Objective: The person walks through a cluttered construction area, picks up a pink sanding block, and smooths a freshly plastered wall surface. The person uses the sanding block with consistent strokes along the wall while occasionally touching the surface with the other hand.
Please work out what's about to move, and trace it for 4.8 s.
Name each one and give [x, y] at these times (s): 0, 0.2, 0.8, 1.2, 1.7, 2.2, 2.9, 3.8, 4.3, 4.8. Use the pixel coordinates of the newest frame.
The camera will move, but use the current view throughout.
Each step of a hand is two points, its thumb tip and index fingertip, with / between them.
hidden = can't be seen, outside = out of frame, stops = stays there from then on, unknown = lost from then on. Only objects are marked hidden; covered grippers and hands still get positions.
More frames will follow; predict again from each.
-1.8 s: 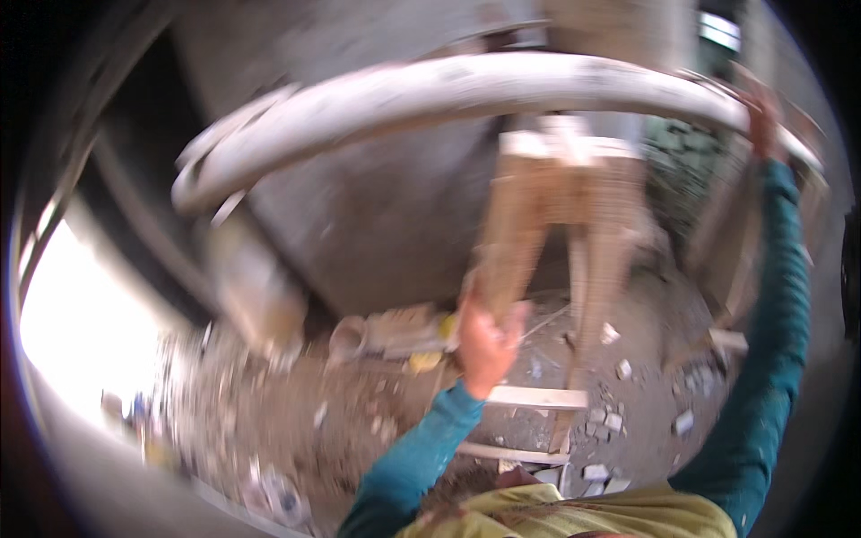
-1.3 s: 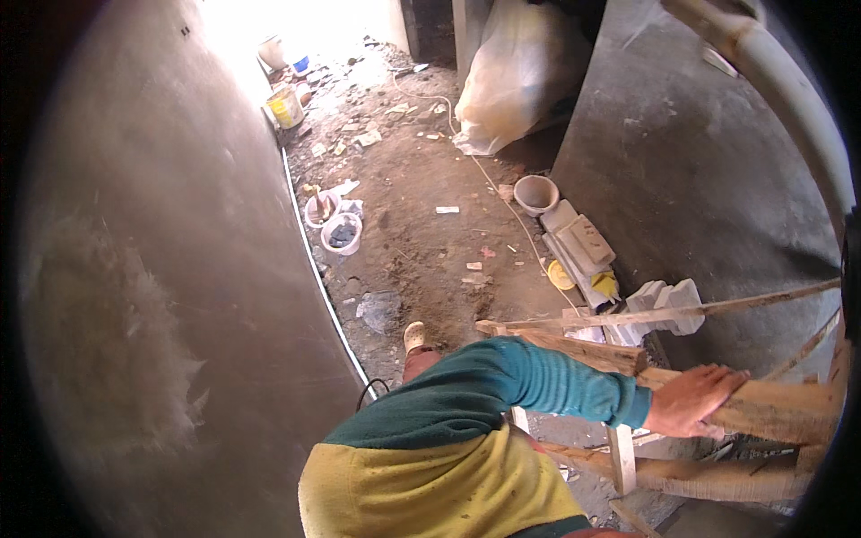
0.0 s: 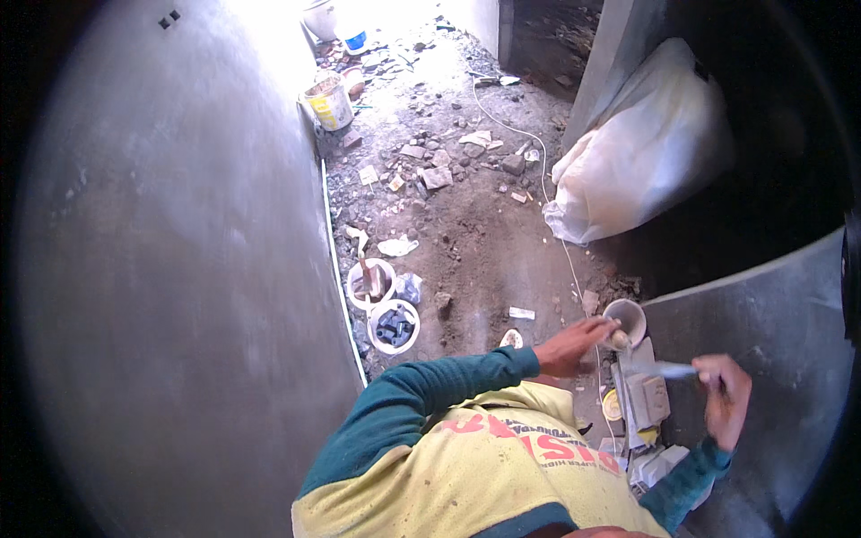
metal trowel with wooden handle: [648, 366] [614, 248] [518, 80] [500, 57] [508, 25] [499, 34] [488, 44] [380, 75] [392, 101] [424, 164]
left hand: [594, 372]/[617, 325] [577, 266]/[579, 236] [510, 97]/[512, 101] [475, 65]/[476, 65] [400, 89]/[392, 106] [403, 24]/[403, 29] outside [489, 13]/[501, 9] [453, 51]/[454, 58] [491, 106]/[495, 116]
right hand: [705, 371]/[703, 369] [660, 203]/[656, 208] [500, 123]/[507, 110] [485, 72]/[487, 69] [486, 35]/[493, 36] [460, 103]/[467, 111] [468, 45]/[476, 54] [382, 73]/[377, 75] [392, 87]/[388, 92] [409, 148]/[402, 160]

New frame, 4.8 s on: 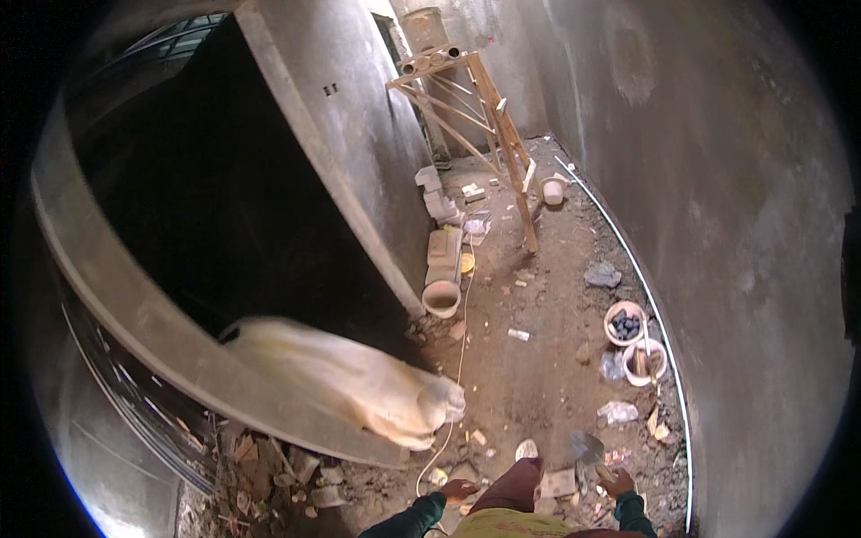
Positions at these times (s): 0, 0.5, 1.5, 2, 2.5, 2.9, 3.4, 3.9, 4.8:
metal trowel with wooden handle: [591, 453] [630, 346] [527, 76] [449, 42] stops
left hand: [485, 488]/[484, 484] [518, 278]/[515, 279] [496, 125]/[492, 118] [493, 86]/[471, 87] [490, 84]/[476, 85] [490, 87]/[470, 87] [504, 96]/[489, 103] [498, 87]/[493, 100] [414, 12]/[408, 16]
right hand: [602, 475]/[614, 464] [638, 359]/[641, 364] [547, 89]/[543, 93] [457, 40]/[453, 45] unknown

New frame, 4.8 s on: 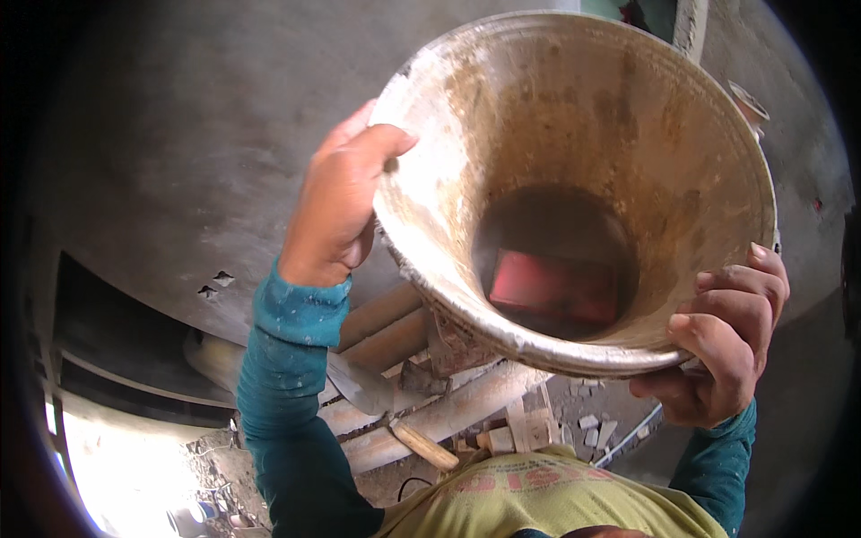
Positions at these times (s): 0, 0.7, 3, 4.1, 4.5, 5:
large cement-stained bucket: [572, 199] [590, 210] hidden hidden hidden hidden
pink sanding block with wooden handle: [554, 286] [554, 286] [572, 487] [309, 459] [278, 390] [390, 419]
left hand: [413, 127]/[420, 106] [386, 184]/[406, 161] [409, 517]/[413, 511] [303, 474]/[304, 464] [304, 498]/[303, 496] [297, 486]/[300, 488]
right hand: [616, 401]/[678, 320] [573, 245]/[570, 200] [576, 489]/[587, 485] [311, 458]/[308, 455] [280, 395]/[275, 385] [380, 414]/[399, 412]

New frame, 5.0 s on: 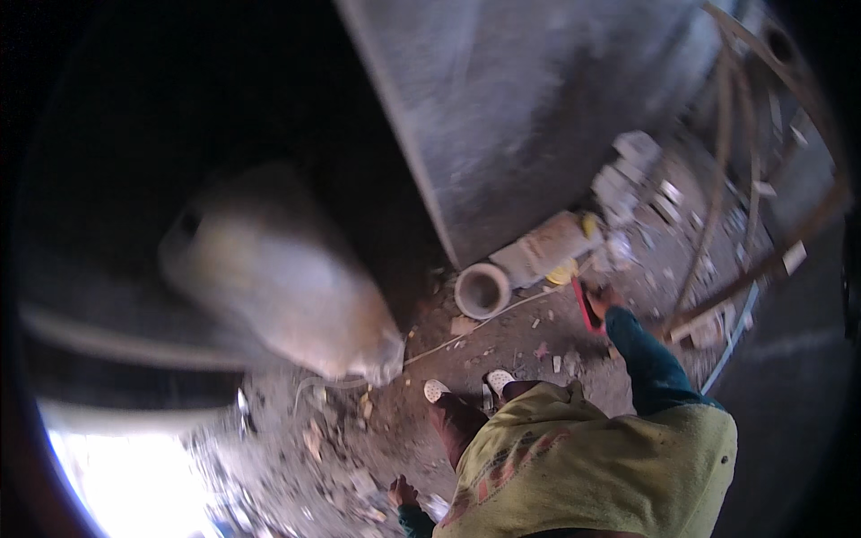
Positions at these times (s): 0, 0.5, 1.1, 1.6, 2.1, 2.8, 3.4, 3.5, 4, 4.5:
pink sanding block with wooden handle: [585, 304] [728, 275] [802, 265] [789, 295] [800, 260] [796, 245] [795, 232] [797, 234] [800, 274] [819, 269]
left hand: [402, 473]/[403, 475] [453, 270]/[451, 255] [772, 245]/[779, 229] [786, 252]/[786, 236] [794, 214]/[782, 205] [796, 227]/[785, 221] stops
right hand: [583, 292]/[602, 287] [740, 280]/[732, 287] [809, 269]/[806, 282] [796, 296]/[795, 309] [805, 270]/[804, 276] [803, 240]/[797, 241] [801, 226]/[800, 223] [804, 231]/[804, 229] [810, 277]/[809, 266] [825, 280]/[822, 265]

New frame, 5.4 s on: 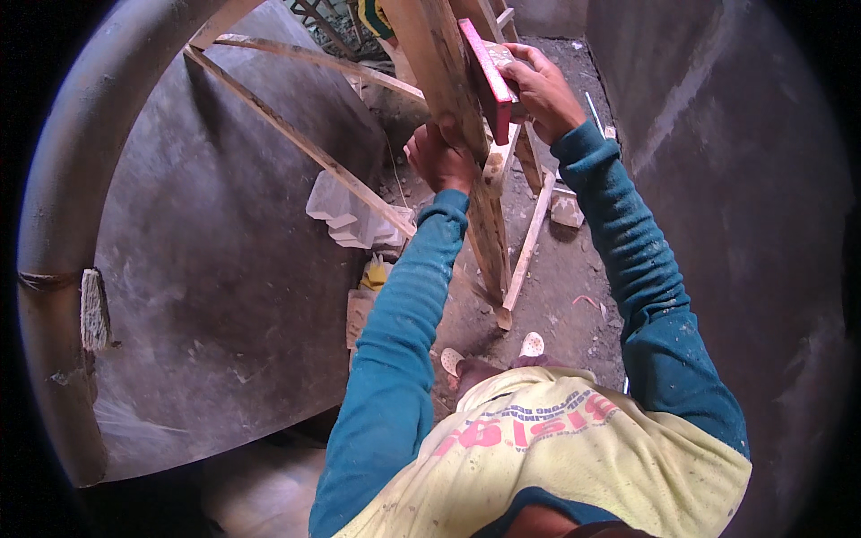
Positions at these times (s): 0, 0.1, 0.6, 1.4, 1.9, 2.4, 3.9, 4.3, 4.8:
pink sanding block with wooden handle: [488, 78] [495, 91] [533, 89] [502, 75] [546, 117] [522, 55] outside outside [581, 158]
left hand: [452, 118]/[445, 130] [451, 119]/[444, 130] [453, 120]/[445, 122] [453, 119]/[449, 126] [454, 121]/[447, 127] [451, 123]/[447, 128] [453, 133]/[448, 138] [455, 125]/[452, 134] [444, 154]/[436, 151]
right hand: [501, 65]/[499, 54] [508, 80]/[505, 61] [547, 90]/[531, 76] [526, 76]/[509, 67] [547, 139]/[536, 117] [533, 49]/[540, 41] outside outside [573, 184]/[572, 149]

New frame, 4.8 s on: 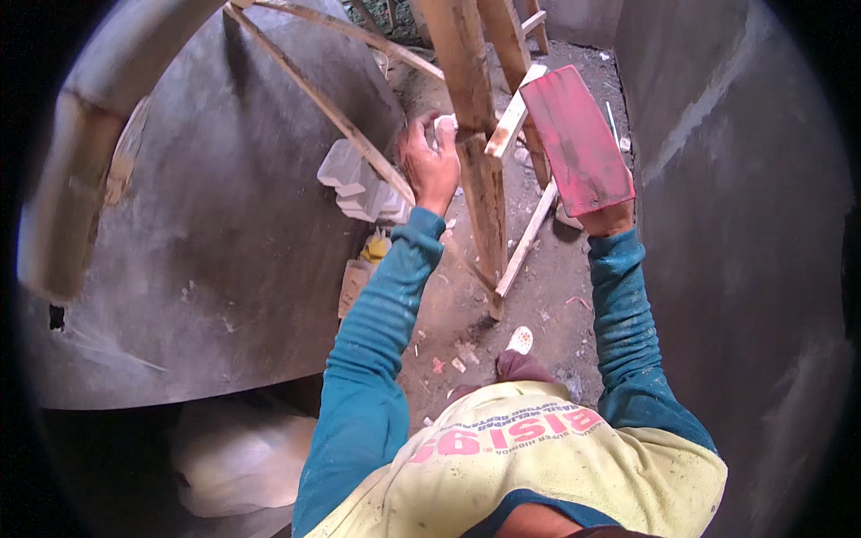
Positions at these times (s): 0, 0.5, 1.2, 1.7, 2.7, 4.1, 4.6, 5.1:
pink sanding block with wooden handle: [577, 140] [420, 285] [262, 408] [257, 486] outside outside outside outside
left hand: [447, 123]/[441, 121] [378, 335]/[380, 326] [278, 432]/[282, 429] [272, 486]/[279, 486] outside outside outside outside
right hand: [566, 162]/[569, 131] [419, 314]/[421, 268] [262, 413]/[247, 391] [247, 481]/[244, 481] outside outside outside outside

